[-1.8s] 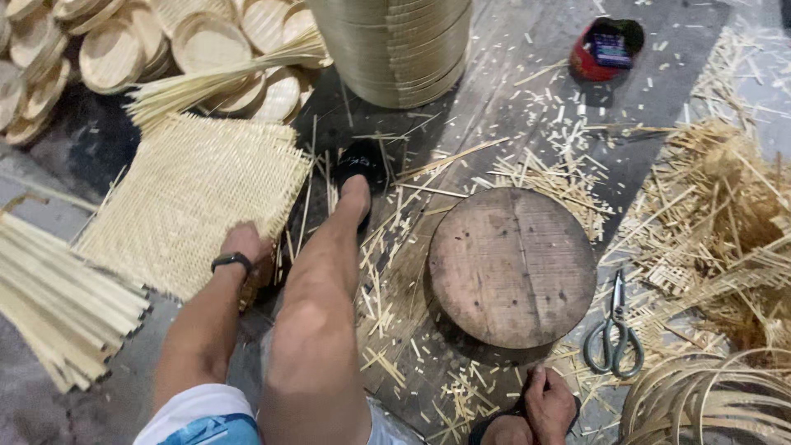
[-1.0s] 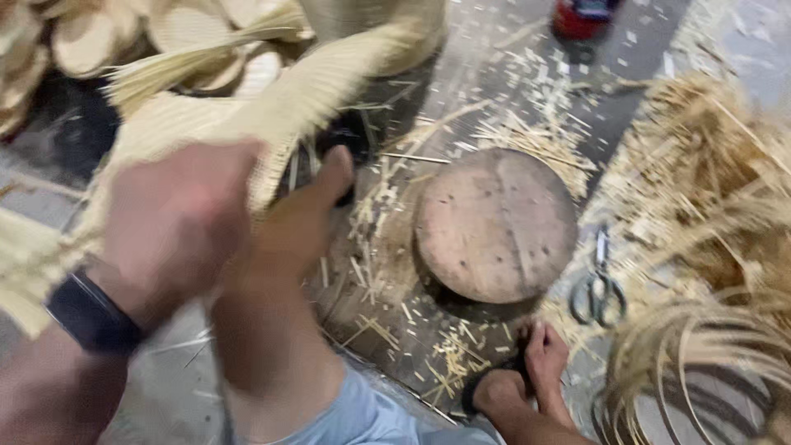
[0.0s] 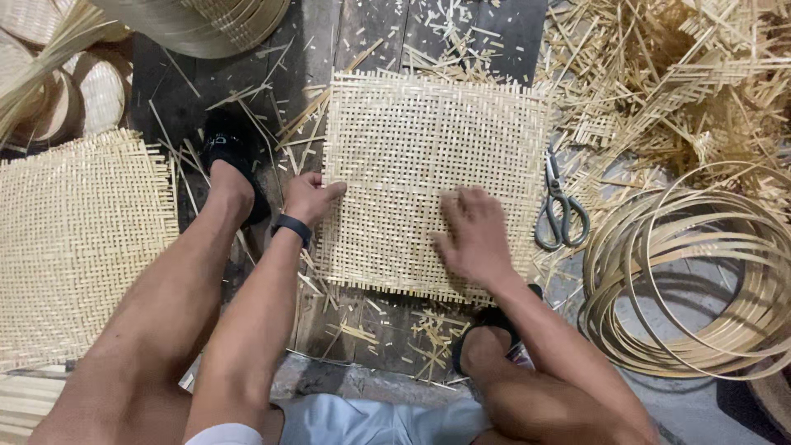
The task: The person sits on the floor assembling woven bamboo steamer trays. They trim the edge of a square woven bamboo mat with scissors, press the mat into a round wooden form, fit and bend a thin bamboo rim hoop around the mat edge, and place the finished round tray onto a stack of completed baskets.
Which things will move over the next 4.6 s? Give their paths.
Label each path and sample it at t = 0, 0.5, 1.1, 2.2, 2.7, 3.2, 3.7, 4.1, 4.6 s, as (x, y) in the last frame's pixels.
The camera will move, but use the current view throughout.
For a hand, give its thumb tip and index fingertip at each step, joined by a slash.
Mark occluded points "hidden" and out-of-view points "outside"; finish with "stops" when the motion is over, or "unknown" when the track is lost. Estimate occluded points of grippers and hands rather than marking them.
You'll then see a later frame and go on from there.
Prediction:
square woven bamboo mat: (433, 185) (471, 185) (422, 189) (432, 187) stops
thin bamboo rim hoop: (723, 269) (723, 269) (723, 269) (610, 152) (479, 180) (443, 168) (435, 185) stops
left hand: (347, 182)/(336, 181) (420, 259)/(419, 249) (339, 185)/(319, 168) (377, 117)/(414, 109) (320, 143)/(334, 168) (323, 152)/(326, 152) (344, 186)/(334, 180) stops
right hand: (435, 235)/(445, 195) (425, 239)/(435, 198) (541, 231)/(568, 208) outside (650, 204)/(636, 169) (552, 191)/(556, 173) (530, 200)/(536, 192) stops

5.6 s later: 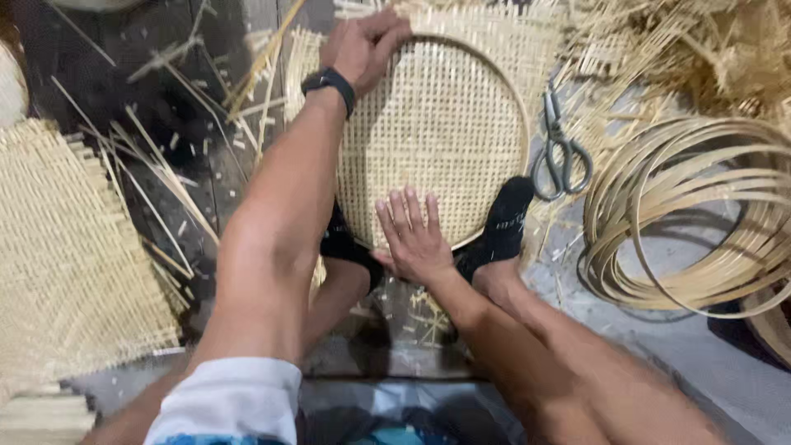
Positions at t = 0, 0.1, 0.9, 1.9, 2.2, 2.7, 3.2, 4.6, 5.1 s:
square woven bamboo mat: (433, 138) (429, 141) (417, 157) (401, 162) (408, 160) (420, 177) (408, 133) (423, 183) (415, 182)
thin bamboo rim hoop: (430, 142) (426, 146) (416, 159) (407, 162) (409, 161) (419, 179) (410, 136) (424, 183) (414, 179)
round wooden form: hidden hidden hidden hidden hidden hidden (404, 144) (421, 182) (411, 177)
scissors with gray-green handles: (556, 142) (556, 142) (556, 142) (556, 142) (556, 142) (556, 142) (556, 142) (556, 142) (548, 183)
left hand: (403, 32)/(397, 21) (405, 31)/(405, 18) (412, 30)/(392, 47) (325, 62)/(324, 92) (314, 91)/(297, 77) (288, 133)/(280, 129) (287, 110)/(303, 96) (412, 171)/(359, 128) (456, 211)/(448, 147)
right hand: (374, 254)/(382, 204) (376, 249)/(381, 200) (495, 75)/(504, 87) (391, 30)/(399, 48) (478, 97)/(481, 73) (552, 197)/(553, 180) (569, 100)/(523, 112) (537, 160)/(542, 147) (535, 211)/(544, 199)

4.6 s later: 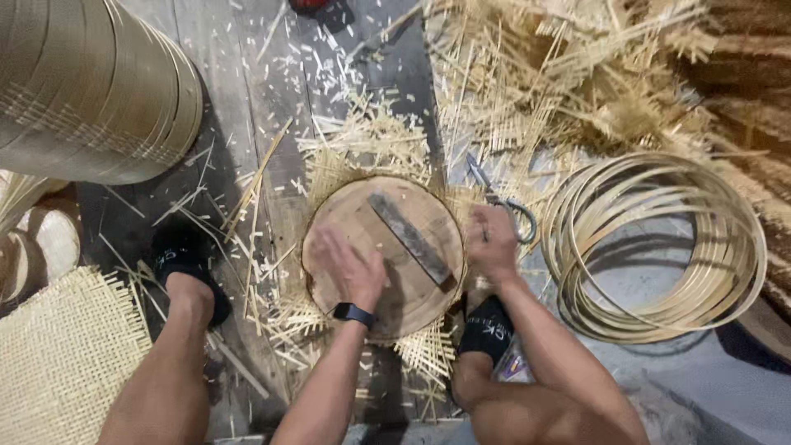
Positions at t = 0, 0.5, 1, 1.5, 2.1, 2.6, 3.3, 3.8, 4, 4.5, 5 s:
scissors with gray-green handles: (497, 200) (503, 238) (477, 234) (474, 221) (455, 212) (457, 210) (459, 212) (443, 208) (461, 218) (456, 215) (452, 212)
ragged woven bamboo offcut strip: hidden hidden hidden hidden (474, 189) (474, 189) (474, 189) (515, 198) (498, 187) (499, 192) (505, 164)
left hand: (376, 250)/(323, 224) (424, 278)/(401, 224) (427, 276)/(409, 223) (418, 293)/(419, 237) (398, 307)/(421, 255) (383, 298)/(422, 277) (420, 227)/(346, 236) (430, 241)/(352, 228) (435, 261)/(363, 226) (430, 285)/(377, 229) (422, 299)/(384, 232)
right hand: (475, 219)/(475, 208) (499, 265)/(507, 254) (488, 251)/(502, 243) (485, 226)/(499, 214) (459, 223)/(481, 227) (477, 227)/(481, 213) (462, 223)/(481, 199) (460, 219)/(473, 212) (472, 231)/(489, 224) (465, 236)/(478, 214) (456, 223)/(478, 218)

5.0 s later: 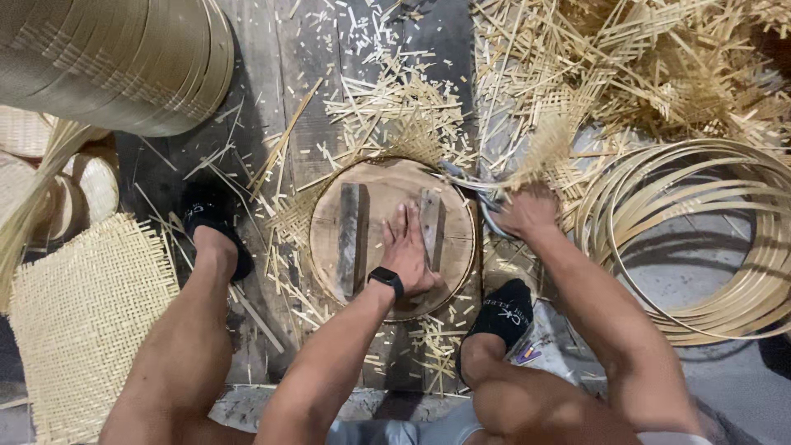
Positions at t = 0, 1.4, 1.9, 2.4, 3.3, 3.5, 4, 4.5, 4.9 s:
scissors with gray-green handles: (482, 190) (470, 182) (469, 184) (463, 182) (463, 186) (484, 198) (518, 157) (562, 240) (578, 150)
ragged woven bamboo offcut strip: (546, 142) (588, 218) (591, 220) (577, 173) (535, 154) (522, 154) (512, 121) (638, 132) (638, 132)
left hand: (441, 278)/(408, 206) (403, 271)/(433, 246) (414, 192)/(351, 218) (434, 202)/(360, 209) (451, 247)/(385, 202) (446, 267)/(392, 205) (444, 272)/(396, 207) (442, 274)/(395, 210) (427, 245)/(390, 200)
right hand: (485, 203)/(510, 199) (490, 207)/(512, 201) (478, 199)/(499, 183) (478, 189)/(491, 167) (476, 201)/(504, 189) (491, 218)/(511, 205) (518, 155)/(551, 168) (561, 246)/(580, 249) (556, 160)/(584, 177)

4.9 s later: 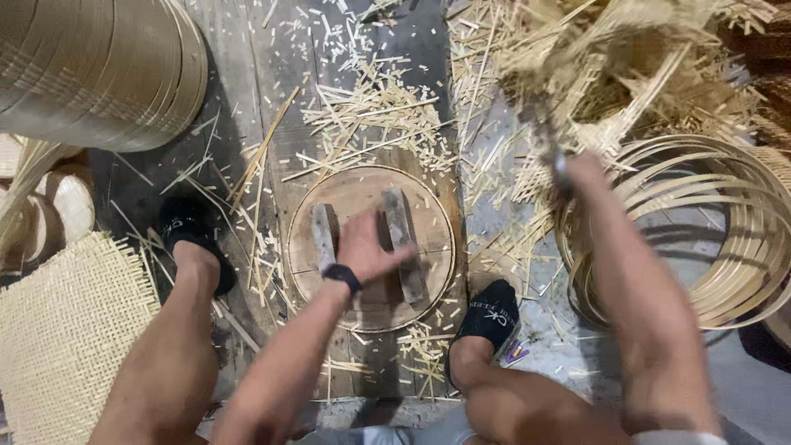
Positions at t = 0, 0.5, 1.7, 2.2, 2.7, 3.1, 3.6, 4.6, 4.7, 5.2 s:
square woven bamboo mat: hidden hidden hidden hidden hidden hidden (413, 202) (356, 207) (366, 204) (370, 191)
thin bamboo rim hoop: (371, 248) (372, 251) (376, 245) (382, 212) (381, 215) (370, 214) (423, 207) (356, 206) (366, 203) (370, 193)
round wooden form: (371, 248) (375, 251) (376, 245) (382, 212) (381, 215) (369, 215) (431, 234) (384, 201) stops
scissors with gray-green handles: (552, 148) (513, 182) stops
left hand: (409, 249)/(371, 205) (405, 172)/(395, 176) (301, 235)/(297, 250) (321, 257)/(324, 263) (352, 288)/(339, 289) (318, 257)/(308, 268) (371, 260)/(359, 225) (255, 173)/(257, 175) (273, 169)/(270, 172) (446, 260)/(446, 228)
right hand: (533, 158)/(561, 174) (450, 239)/(462, 235) (452, 259)/(458, 258) (461, 230)/(465, 224) (461, 242)/(469, 244) (383, 262)/(390, 215) (433, 239)/(429, 225) (458, 277)/(453, 288) (461, 290)/(460, 292) (464, 280)/(467, 286)

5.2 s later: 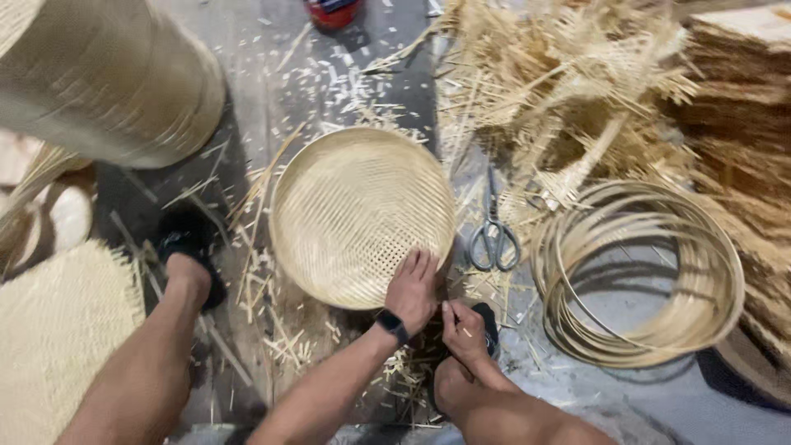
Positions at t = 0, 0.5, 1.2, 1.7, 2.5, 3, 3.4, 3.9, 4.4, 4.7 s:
square woven bamboo mat: (362, 218) (330, 82) outside outside outside outside hidden hidden hidden hidden
thin bamboo rim hoop: (362, 218) (330, 82) outside outside outside outside hidden hidden hidden hidden
square woven bamboo mat: (59, 340) (59, 340) (59, 340) (59, 340) (59, 340) (59, 340) (59, 340) outside outside outside
left hand: (428, 284)/(430, 255) (270, 193)/(282, 167) (1, 32)/(14, 25) unknown
right hand: (445, 305)/(447, 311) (442, 288)/(446, 295) (437, 278)/(436, 271) (436, 273)/(431, 275) (439, 278)/(437, 278) (436, 276)/(433, 281) (437, 277)/(441, 282) (437, 277)/(442, 277) (436, 275)/(445, 281) (450, 271)/(449, 278)

